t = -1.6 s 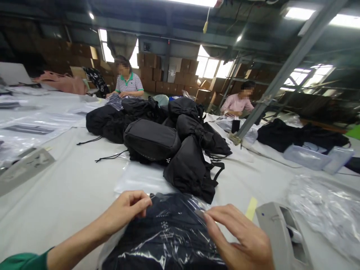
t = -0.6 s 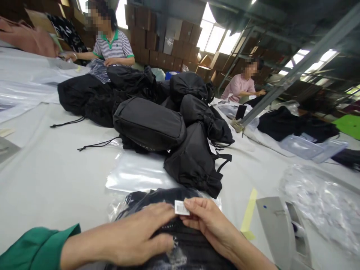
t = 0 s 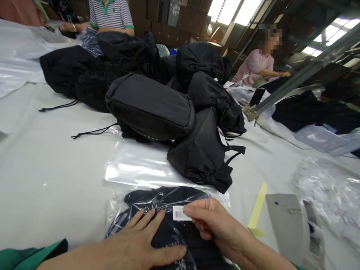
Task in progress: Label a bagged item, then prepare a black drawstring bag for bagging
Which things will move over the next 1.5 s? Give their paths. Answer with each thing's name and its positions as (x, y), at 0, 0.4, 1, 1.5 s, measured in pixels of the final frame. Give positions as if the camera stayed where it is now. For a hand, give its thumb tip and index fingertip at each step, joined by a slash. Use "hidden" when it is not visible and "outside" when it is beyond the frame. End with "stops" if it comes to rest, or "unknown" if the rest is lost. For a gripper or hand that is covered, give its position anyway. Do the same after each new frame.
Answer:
white barcode label: (181, 213) (178, 216) (176, 221) hidden
left hand: (162, 266)/(186, 246) (163, 263)/(182, 246) outside/(182, 226) outside/(182, 227)
right hand: (183, 206)/(193, 218) (180, 208)/(190, 221) (178, 216)/(184, 226) (186, 236)/(173, 209)

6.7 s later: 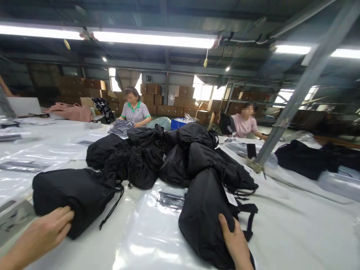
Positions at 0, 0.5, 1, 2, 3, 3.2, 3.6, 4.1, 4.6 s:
black drawstring bag with straps: (209, 218) (208, 226) outside hidden hidden hidden hidden hidden hidden
black and white hang tag: (231, 198) (236, 206) outside outside outside hidden hidden hidden hidden
right hand: (222, 213)/(227, 215) (226, 220)/(222, 221) outside unknown

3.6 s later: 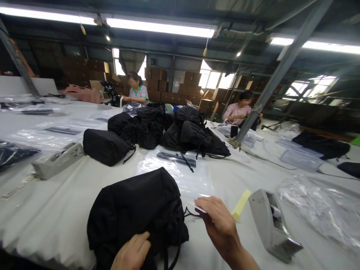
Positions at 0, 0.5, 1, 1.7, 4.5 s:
black drawstring bag with straps: (137, 218) (158, 234) (159, 225) (160, 216) hidden
black and white hang tag: (200, 209) (224, 208) (180, 199) hidden hidden
left hand: (136, 253)/(153, 246) (135, 228)/(133, 229) unknown
right hand: (202, 209)/(194, 205) (225, 201)/(220, 186) (176, 191)/(174, 196) (168, 218)/(165, 210) (212, 197)/(211, 197)

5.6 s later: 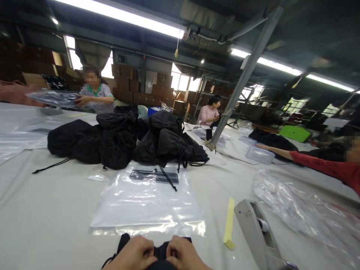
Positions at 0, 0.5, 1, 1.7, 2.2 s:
black drawstring bag with straps: (157, 256) (156, 248) (154, 239) stops
clear plastic bag: (149, 201) (149, 201) (154, 201) (156, 200) (158, 200)
left hand: (151, 253)/(149, 260) (155, 208)/(153, 203) (154, 195)/(151, 193) (128, 186)/(129, 182) (123, 181)/(123, 185)
right hand: (170, 259)/(169, 257) (176, 208)/(176, 207) (171, 186)/(175, 191) (201, 193)/(195, 194) (199, 190)/(202, 197)

